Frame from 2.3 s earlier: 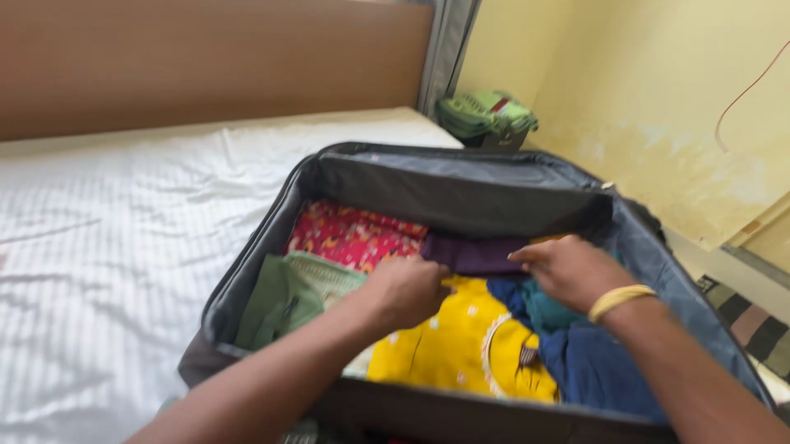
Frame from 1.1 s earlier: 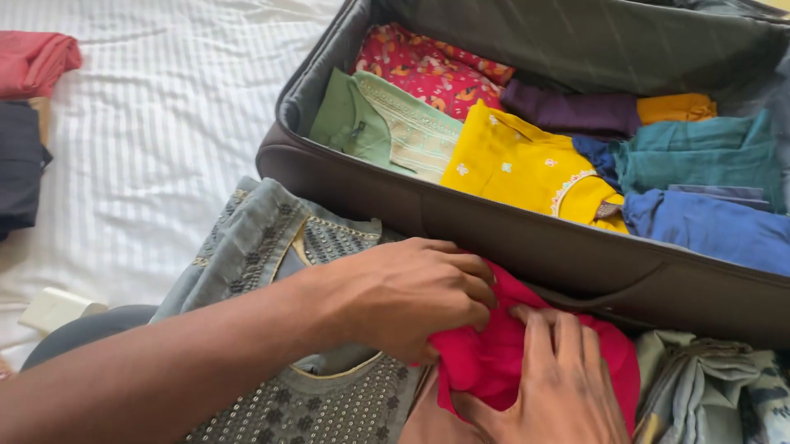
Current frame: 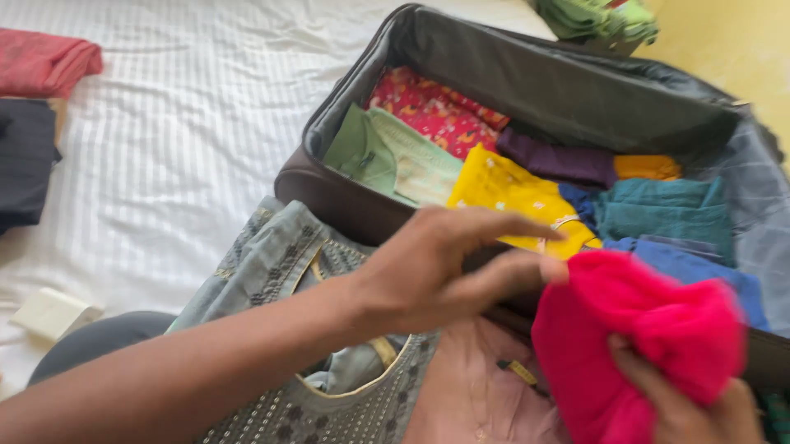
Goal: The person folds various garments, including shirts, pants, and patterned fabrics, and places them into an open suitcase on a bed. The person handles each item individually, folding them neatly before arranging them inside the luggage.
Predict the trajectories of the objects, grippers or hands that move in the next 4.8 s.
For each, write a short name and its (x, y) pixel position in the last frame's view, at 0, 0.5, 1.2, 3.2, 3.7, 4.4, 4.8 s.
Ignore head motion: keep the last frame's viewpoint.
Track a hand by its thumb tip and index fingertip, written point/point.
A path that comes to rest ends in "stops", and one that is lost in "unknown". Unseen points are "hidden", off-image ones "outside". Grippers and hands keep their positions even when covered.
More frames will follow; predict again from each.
bright pink folded garment: (636, 339) (656, 295) (591, 279) (675, 168) (610, 140) (567, 153) (567, 157)
left hand: (560, 287)/(560, 246) (500, 162)/(595, 243) (501, 225)/(490, 172) (580, 92)/(590, 37) (546, 116)/(551, 96) (533, 166)/(533, 117) (526, 160)/(533, 127)
right hand: (626, 370)/(622, 335) (783, 263)/(710, 272) (686, 294)/(789, 234) (598, 305)/(620, 273) (598, 180)/(599, 168) (600, 190)/(605, 158) (609, 179)/(610, 168)

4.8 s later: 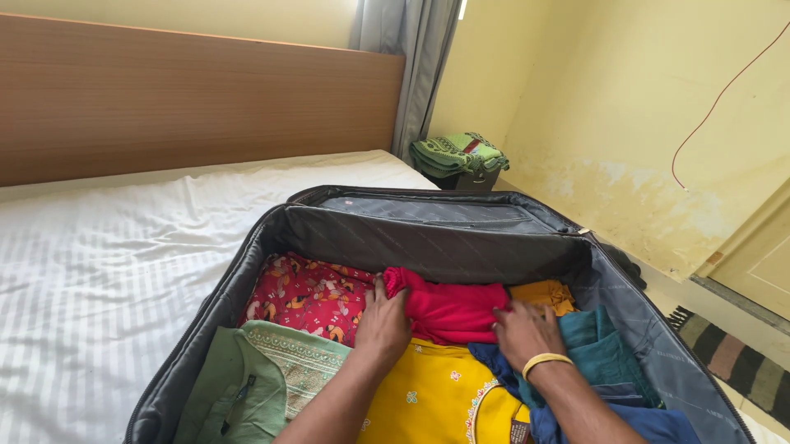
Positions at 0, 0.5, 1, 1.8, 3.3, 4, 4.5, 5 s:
bright pink folded garment: (448, 308) (444, 301) (446, 301) (436, 330) stops
left hand: (409, 322)/(406, 284) (435, 340)/(418, 288) (444, 344)/(429, 294) outside/(374, 428) unknown
right hand: (497, 318)/(495, 303) (455, 343)/(456, 304) (452, 341)/(458, 304) outside/(475, 437) unknown

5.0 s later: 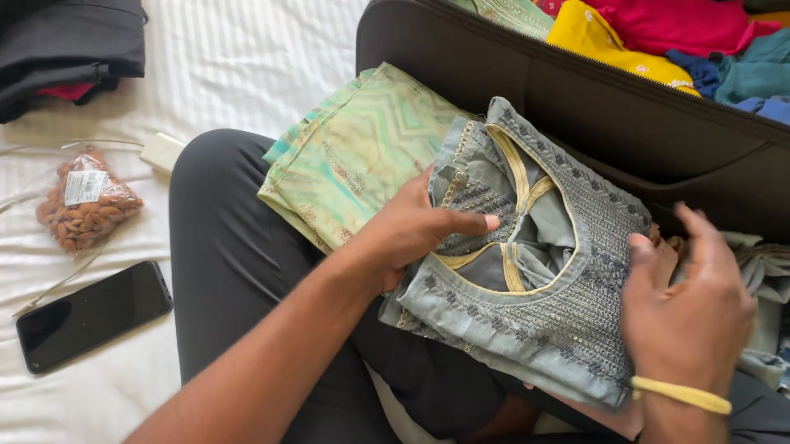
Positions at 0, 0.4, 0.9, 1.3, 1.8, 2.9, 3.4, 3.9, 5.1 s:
grey embroidered top: (525, 265) (518, 265) (516, 262) (532, 245) (525, 243) (530, 263) (593, 242) (590, 222) (583, 225)
left hand: (497, 224)/(492, 180) (484, 226)/(484, 189) (475, 225)/(476, 192) (505, 198)/(487, 149) (499, 262)/(449, 117) (493, 289)/(488, 95) (604, 115)/outside (597, 271)/(596, 181) (551, 225)/(511, 128)
right hand: (636, 242)/(688, 211) (529, 259)/(560, 205) (526, 301)/(581, 250) (507, 308)/(530, 270) (598, 262)/(609, 225) (617, 273)/(655, 265) (634, 323)/(677, 286) (630, 272)/(719, 237) (658, 244)/(668, 222)

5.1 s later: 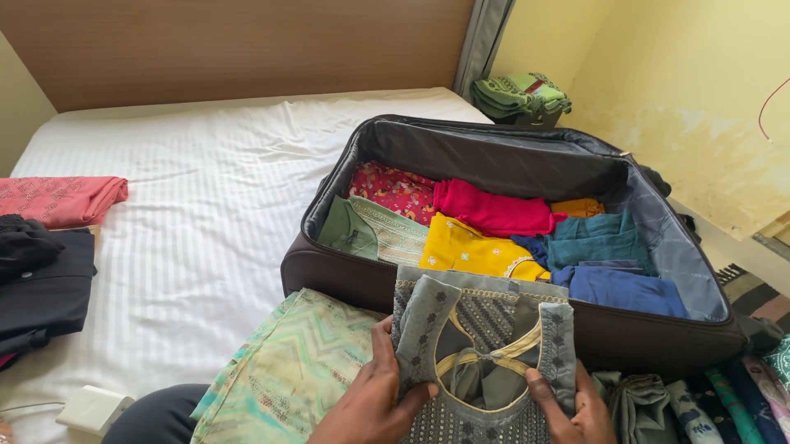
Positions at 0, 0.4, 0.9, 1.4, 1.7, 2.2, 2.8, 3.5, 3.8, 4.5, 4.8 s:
grey embroidered top: (484, 364) (496, 318) (519, 144) (463, 175) (432, 200) (390, 227) (389, 234) (388, 231) (387, 231) (370, 234) (370, 234)
peach buttoned top: (532, 381) (532, 381) (532, 381) (532, 381) (532, 381) (532, 381) (532, 381) (532, 381) (532, 381) (532, 381) (491, 441)
left hand: (433, 382)/(395, 312) (446, 342)/(404, 264) (475, 122)/(451, 73) (431, 153)/(408, 113) (410, 180)/(392, 136) (359, 207)/(367, 167) (375, 235)/(380, 199) (376, 236)/(383, 205) (385, 235)/(378, 199) (449, 328)/(466, 308) (451, 328)/(460, 320)
right hand: (532, 372)/(537, 350) (544, 340)/(550, 329) (581, 123)/(561, 139) (513, 172)/(504, 168) (487, 198)/(485, 188) (423, 248)/(434, 206) (407, 286)/(413, 214) (398, 284)/(399, 210) (409, 261)/(418, 218) outside outside

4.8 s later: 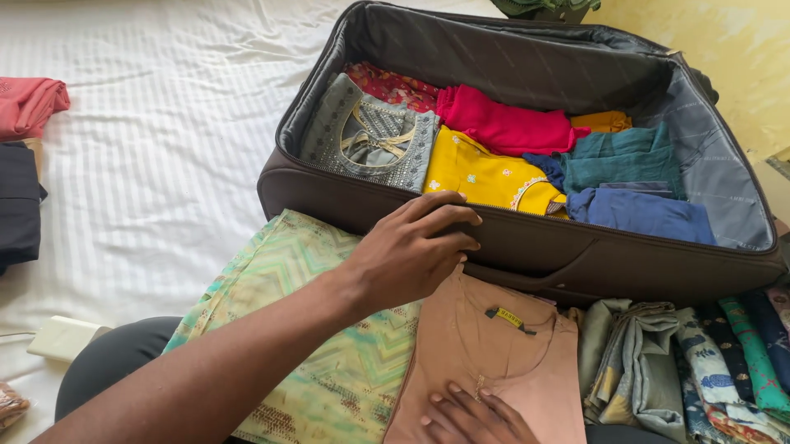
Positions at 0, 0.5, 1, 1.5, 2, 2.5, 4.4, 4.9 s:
peach buttoned top: (491, 364) (519, 336) (515, 265) (492, 305) (497, 178) (512, 200) (507, 201) (498, 206)
left hand: (461, 256)/(472, 247) (499, 329)/(510, 287) (530, 322)/(560, 323) (456, 229)/(525, 230) (409, 131)/(497, 128) (445, 107)/(483, 119) (435, 160)/(452, 167) (436, 159)/(467, 164)
right hand: (448, 437)/(430, 416) (559, 365)/(563, 327) (603, 288)/(600, 240) outside/(597, 390) (653, 249)/(710, 155) (575, 171)/(586, 137) unknown

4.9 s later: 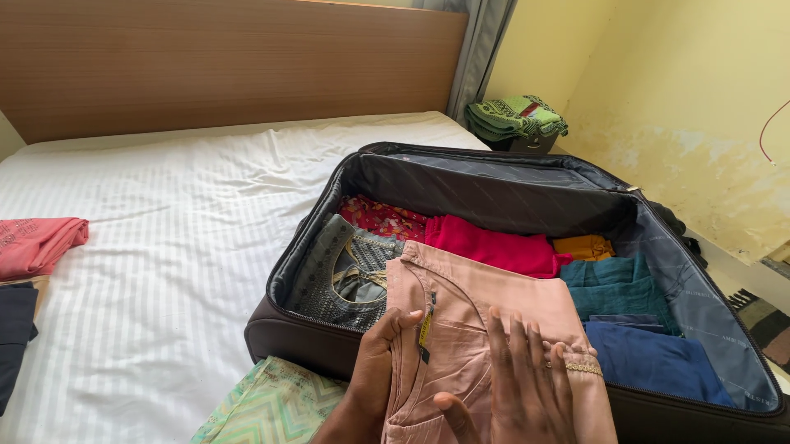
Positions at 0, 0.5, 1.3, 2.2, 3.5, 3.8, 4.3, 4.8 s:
peach buttoned top: (488, 345) (482, 350) (514, 268) (488, 334) (477, 328) (483, 331) (487, 356) (487, 356)
left hand: (411, 313)/(443, 318) (412, 318)/(429, 324) (449, 221)/(455, 218) (420, 354)/(437, 283) (457, 352)/(434, 268) (462, 363)/(429, 275) (495, 359)/(467, 283) (461, 423)/(448, 313)

